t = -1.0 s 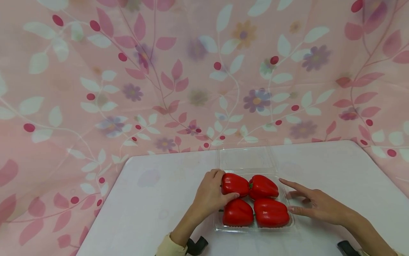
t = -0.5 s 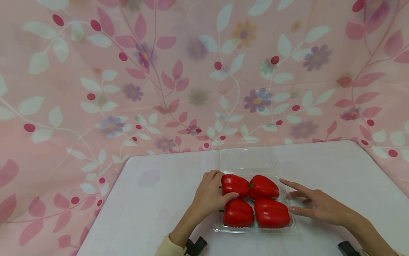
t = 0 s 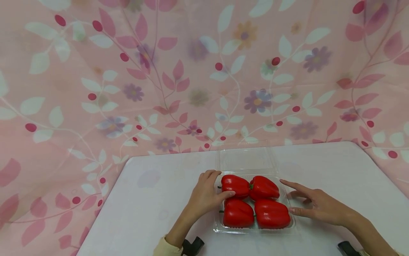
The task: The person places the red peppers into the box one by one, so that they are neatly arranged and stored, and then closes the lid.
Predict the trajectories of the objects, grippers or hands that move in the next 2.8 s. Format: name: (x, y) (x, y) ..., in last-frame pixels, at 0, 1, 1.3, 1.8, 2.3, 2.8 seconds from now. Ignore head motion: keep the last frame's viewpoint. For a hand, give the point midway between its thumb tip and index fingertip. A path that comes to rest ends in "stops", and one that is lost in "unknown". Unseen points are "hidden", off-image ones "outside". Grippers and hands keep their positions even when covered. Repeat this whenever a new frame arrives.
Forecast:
left hand: (227, 184) (211, 168) (213, 166) stops
right hand: (285, 197) (279, 166) (278, 161) (276, 157) stops

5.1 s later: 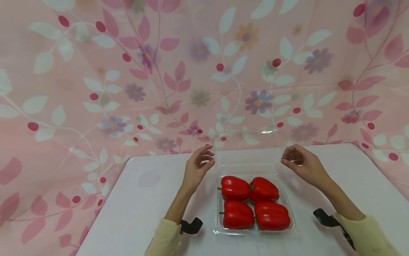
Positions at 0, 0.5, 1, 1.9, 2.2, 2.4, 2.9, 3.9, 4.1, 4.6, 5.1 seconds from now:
clear plastic clamshell box: (251, 185) (252, 189) (252, 192) (254, 198) stops
left hand: (211, 154) (210, 159) (209, 166) (210, 182) (213, 193) (212, 195) (213, 199) (213, 211) (214, 215) (217, 219) (218, 218)
right hand: (283, 160) (286, 165) (290, 162) (299, 175) (301, 184) (301, 191) (299, 200) (290, 210) (292, 212) stops

